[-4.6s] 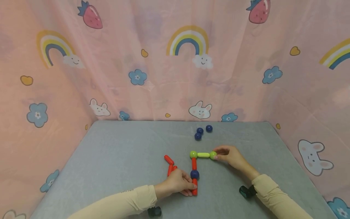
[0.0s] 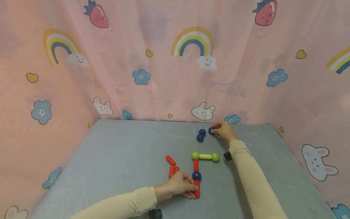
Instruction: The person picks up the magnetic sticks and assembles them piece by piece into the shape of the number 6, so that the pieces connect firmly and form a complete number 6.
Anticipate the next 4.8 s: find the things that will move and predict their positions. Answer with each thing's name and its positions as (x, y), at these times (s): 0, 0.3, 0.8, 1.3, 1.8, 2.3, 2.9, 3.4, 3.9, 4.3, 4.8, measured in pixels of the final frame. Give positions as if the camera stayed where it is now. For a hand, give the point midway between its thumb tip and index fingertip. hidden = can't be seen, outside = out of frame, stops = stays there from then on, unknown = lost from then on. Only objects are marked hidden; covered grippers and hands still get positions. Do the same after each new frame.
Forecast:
magnetic stick and ball assembly: (197, 176) (197, 176) (197, 176) (197, 174) (197, 170) stops
blue magnetic ball: (212, 131) (213, 130) (215, 132) (212, 152) (206, 176) (200, 192) stops
left hand: (202, 187) (202, 186) (202, 187) (202, 185) (203, 180) (203, 179) (202, 179) (202, 179) (201, 180) (200, 185) (201, 189)
right hand: (217, 128) (218, 128) (221, 130) (217, 150) (211, 173) (205, 190) (203, 190) (203, 190) (204, 191) (205, 176) (186, 157)

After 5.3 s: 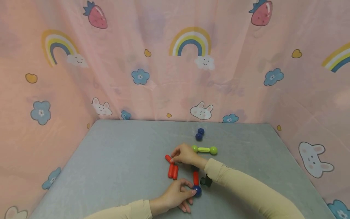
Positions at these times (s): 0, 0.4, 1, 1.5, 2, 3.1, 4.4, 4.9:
red magnetic stick: (170, 159) (169, 160) (168, 160) (170, 158) (178, 155) (208, 166) (206, 168) (207, 169)
right hand: (176, 158) (175, 160) (175, 160) (176, 157) (185, 154) (215, 164) (213, 166) (211, 161)

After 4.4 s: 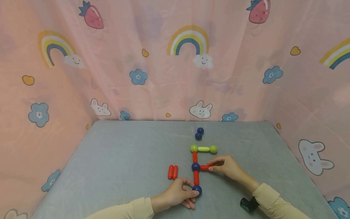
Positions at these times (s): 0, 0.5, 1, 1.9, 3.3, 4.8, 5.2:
red magnetic stick: (176, 172) (176, 172) (176, 172) (174, 173) (177, 166) (210, 188) (209, 191)
right hand: (212, 165) (211, 160) (189, 160) (179, 170) (184, 164) (217, 187) (216, 190)

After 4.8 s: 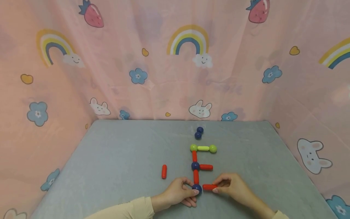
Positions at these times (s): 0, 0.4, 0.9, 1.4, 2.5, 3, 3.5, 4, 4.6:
left hand: (202, 189) (202, 189) (202, 189) (200, 186) (208, 165) (209, 167) stops
right hand: (217, 186) (216, 189) (216, 189) (217, 188) (220, 154) (208, 133) (202, 132) stops

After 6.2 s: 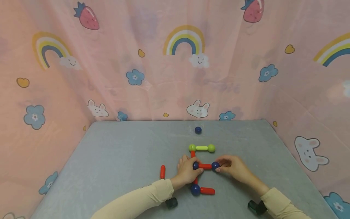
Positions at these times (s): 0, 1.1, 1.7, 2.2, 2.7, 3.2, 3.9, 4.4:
magnetic stick and ball assembly: (195, 165) (194, 166) (194, 166) (194, 166) (194, 174) (195, 179) (195, 180) (195, 173)
red magnetic stick: (162, 172) (162, 172) (162, 172) (162, 172) (162, 172) (162, 172) (162, 172) (166, 165)
left hand: (207, 167) (199, 166) (199, 188) stops
right hand: (219, 164) (219, 165) (219, 163) (192, 156) (169, 167) (168, 169) (169, 169) (173, 164)

